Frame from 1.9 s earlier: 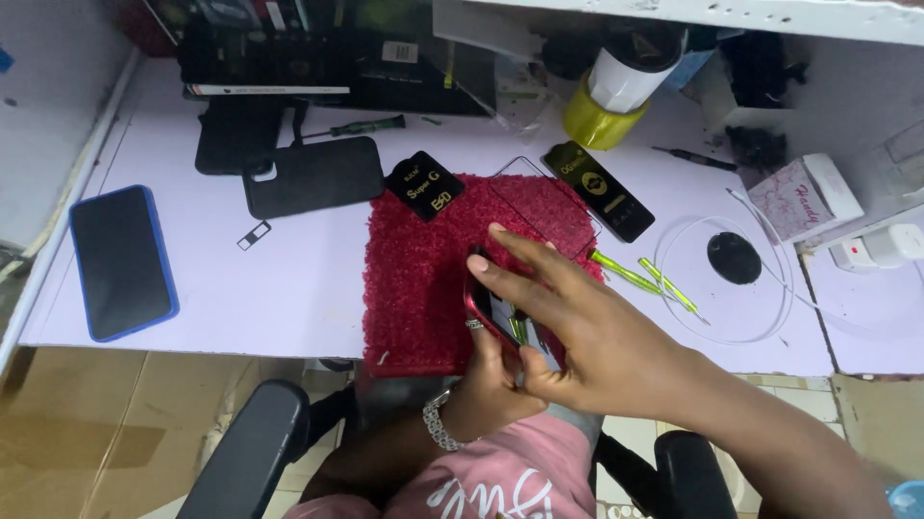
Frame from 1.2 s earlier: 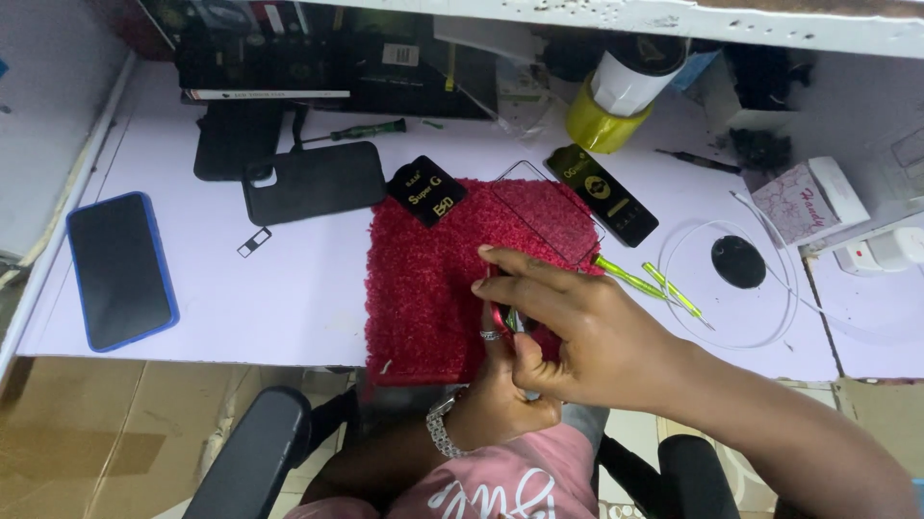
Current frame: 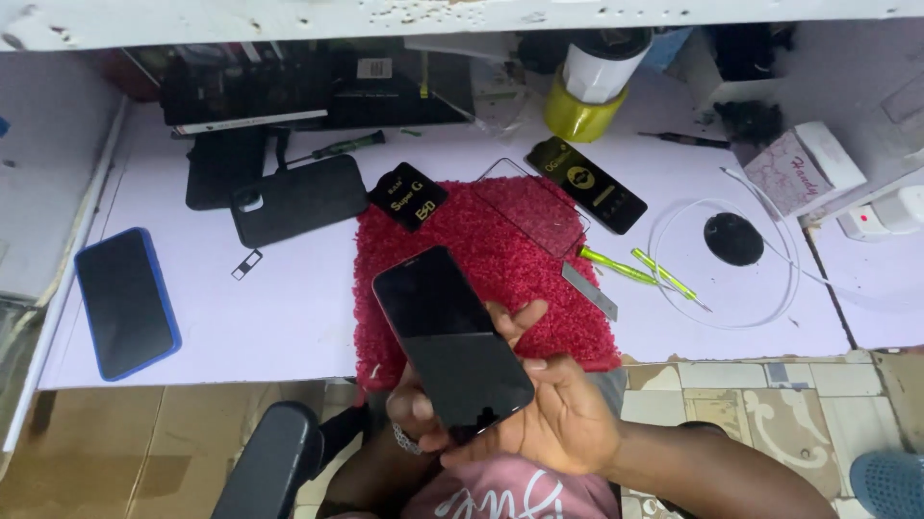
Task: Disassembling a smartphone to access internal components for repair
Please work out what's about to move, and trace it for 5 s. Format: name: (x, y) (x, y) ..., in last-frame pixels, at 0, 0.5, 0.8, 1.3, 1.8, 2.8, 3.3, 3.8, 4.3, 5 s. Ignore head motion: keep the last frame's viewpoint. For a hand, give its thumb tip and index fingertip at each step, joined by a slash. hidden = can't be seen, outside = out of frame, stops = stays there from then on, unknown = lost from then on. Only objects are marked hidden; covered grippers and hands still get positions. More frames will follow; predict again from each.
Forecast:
red smartphone: (452, 342) (470, 352) (459, 355) (468, 366) (473, 375) (499, 288) (499, 286) (486, 286) (485, 279) (479, 286)
left hand: (433, 399)/(468, 323) (437, 417)/(473, 284) (426, 414)/(494, 272) (437, 424)/(515, 293) (442, 442)/(482, 406) (506, 361)/(467, 244) (503, 358)/(464, 243) (492, 338)/(445, 226) (488, 322)/(442, 211) (470, 300)/(454, 208)
right hand: (526, 368)/(448, 362) (543, 423)/(470, 370) (526, 398)/(506, 363) (534, 407)/(489, 333) (553, 434)/(468, 389) (512, 370)/(487, 280) (504, 362)/(493, 272) (512, 365)/(484, 279) (503, 359)/(485, 273) (504, 365)/(483, 274)

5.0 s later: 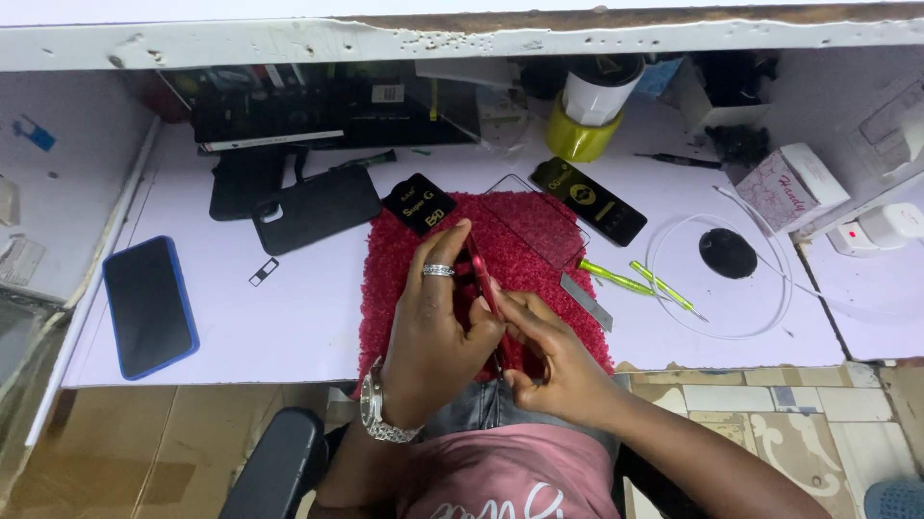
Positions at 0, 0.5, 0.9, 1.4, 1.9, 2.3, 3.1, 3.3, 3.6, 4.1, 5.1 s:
red smartphone: (487, 296) (497, 289) (497, 317) (456, 321) (473, 329) (480, 330) (482, 329) (483, 329) (483, 329) (476, 331) (469, 334)
left hand: (478, 309)/(464, 222) (489, 290)/(474, 211) (455, 324)/(495, 329) (450, 356)/(468, 286) (476, 372)/(491, 300) (478, 370)/(492, 301) (484, 367)/(490, 297) (483, 366)/(494, 304) (484, 367)/(488, 311) (477, 376)/(476, 288) (453, 379)/(478, 290)
right hand: (510, 373)/(490, 285) (504, 363)/(502, 278) (567, 350)/(511, 322) (513, 370)/(522, 300) (499, 403)/(495, 320) (507, 401)/(492, 334) (514, 397)/(496, 330) (517, 398)/(497, 331) (516, 397)/(500, 329) (506, 398)/(493, 333) (514, 397)/(503, 323)

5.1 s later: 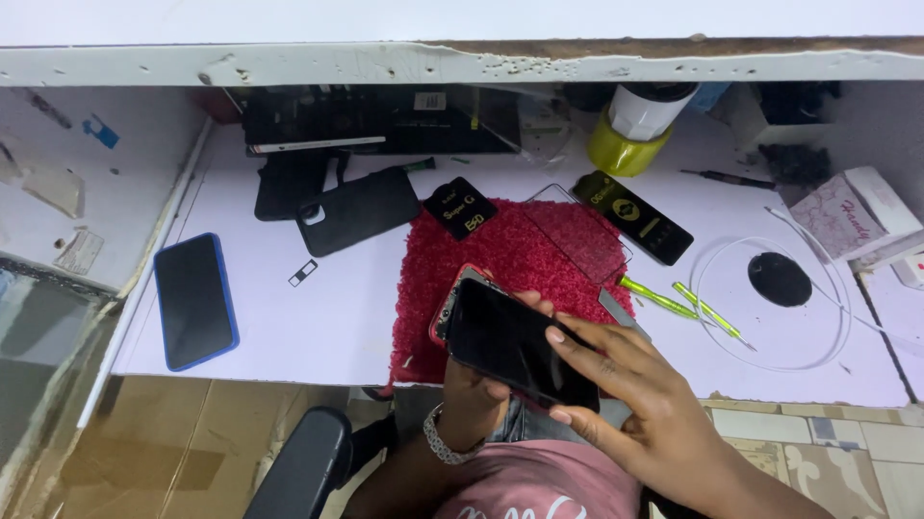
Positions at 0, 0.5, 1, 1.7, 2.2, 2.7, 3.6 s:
red smartphone: (515, 345) (502, 335) (505, 326) (506, 317) (510, 317) (516, 312) (505, 338)
left hand: (501, 390)/(524, 300) (501, 382)/(519, 294) (472, 366)/(498, 332) (469, 348)/(482, 297) (476, 347)/(477, 297) (479, 355)/(456, 301) (462, 314)/(460, 309)
right hand: (559, 413)/(551, 336) (583, 369)/(557, 312) (610, 342)/(568, 301) (594, 343)/(574, 310) (559, 341)/(575, 348) (567, 320)/(576, 337) (540, 323)/(535, 285)

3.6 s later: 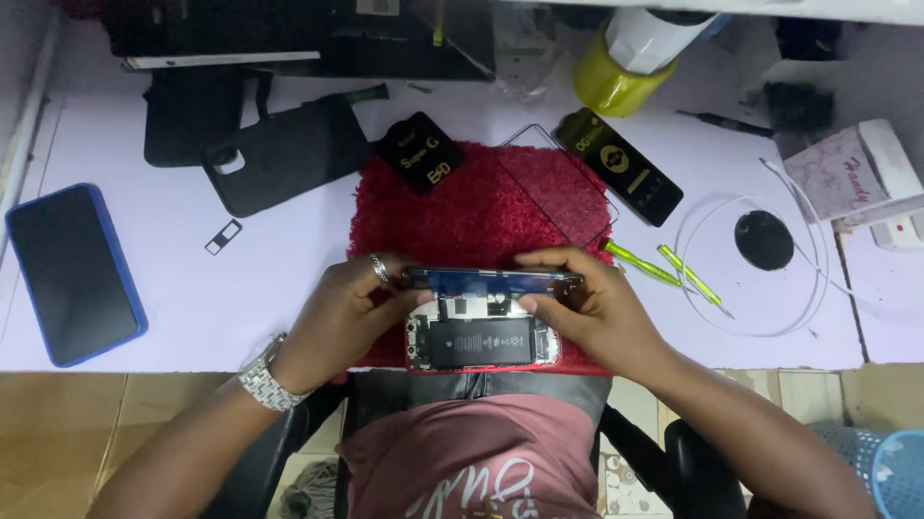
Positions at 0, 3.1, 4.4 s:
left hand: (432, 298)/(429, 290) (412, 301)/(410, 253) (414, 301)/(417, 255)

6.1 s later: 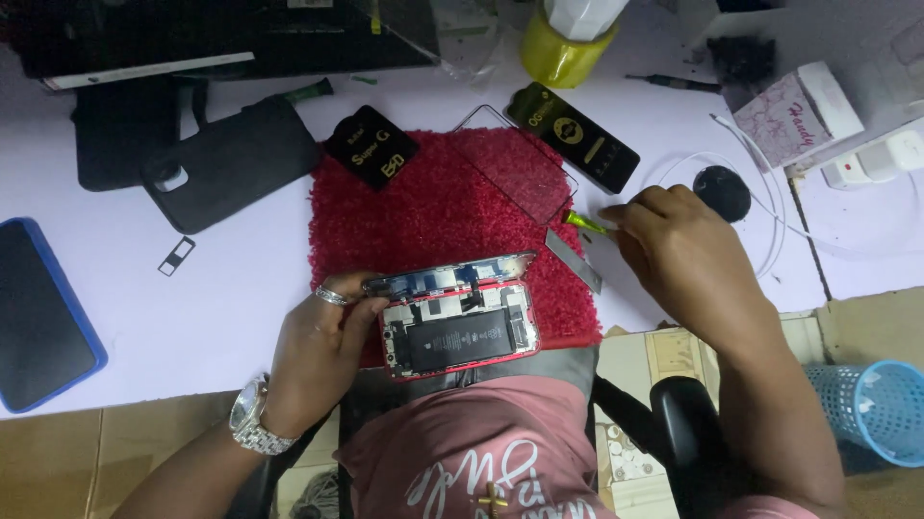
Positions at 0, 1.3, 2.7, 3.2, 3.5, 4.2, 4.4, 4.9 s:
black phone case: (231, 163) (231, 163) (231, 163) (250, 159) (437, 123) (557, 259) stops
slim lime-green screwdriver: hidden (646, 205) hidden (306, 91) (547, 110) (654, 323) (676, 321) (531, 304)
left hand: (375, 300)/(378, 284) (375, 298)/(381, 285) (388, 296)/(388, 283) (387, 303)/(397, 286) (379, 306)/(383, 287) stops
right hand: (615, 235)/(601, 212) (647, 204)/(648, 162) (466, 197)/(467, 198) (292, 113)/(316, 113) (522, 128)/(490, 60) (615, 341)/(637, 272) (674, 349)/(659, 342) (535, 303)/(519, 299)

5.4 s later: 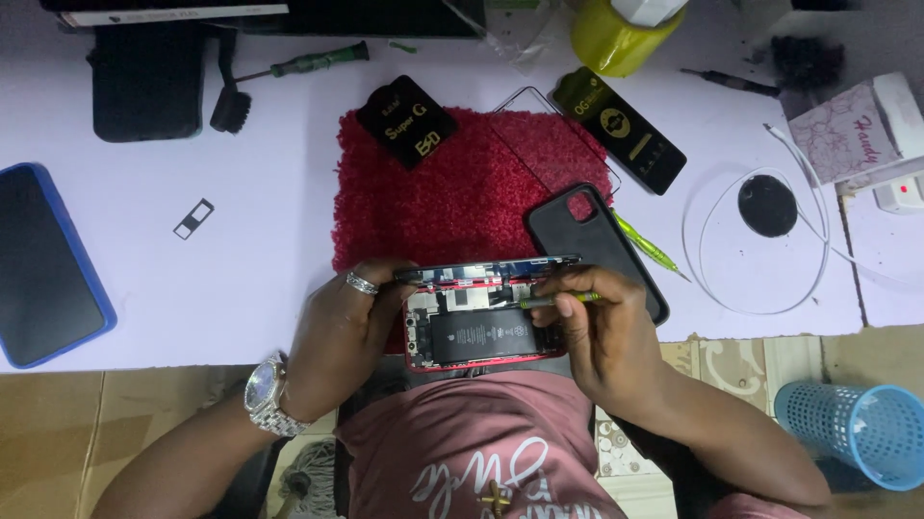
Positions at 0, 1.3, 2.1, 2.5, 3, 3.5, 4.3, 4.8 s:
slim lime-green screwdriver: (553, 300) (552, 299) (551, 300) (551, 300) (521, 308) (505, 302) (511, 308) (520, 305)
right hand: (560, 294)/(544, 281) (556, 293)/(556, 272) (559, 297)/(552, 279) (559, 296)/(554, 277) (529, 313)/(538, 292) (519, 308)/(525, 298) (524, 320)/(534, 309) (534, 302)/(537, 301)

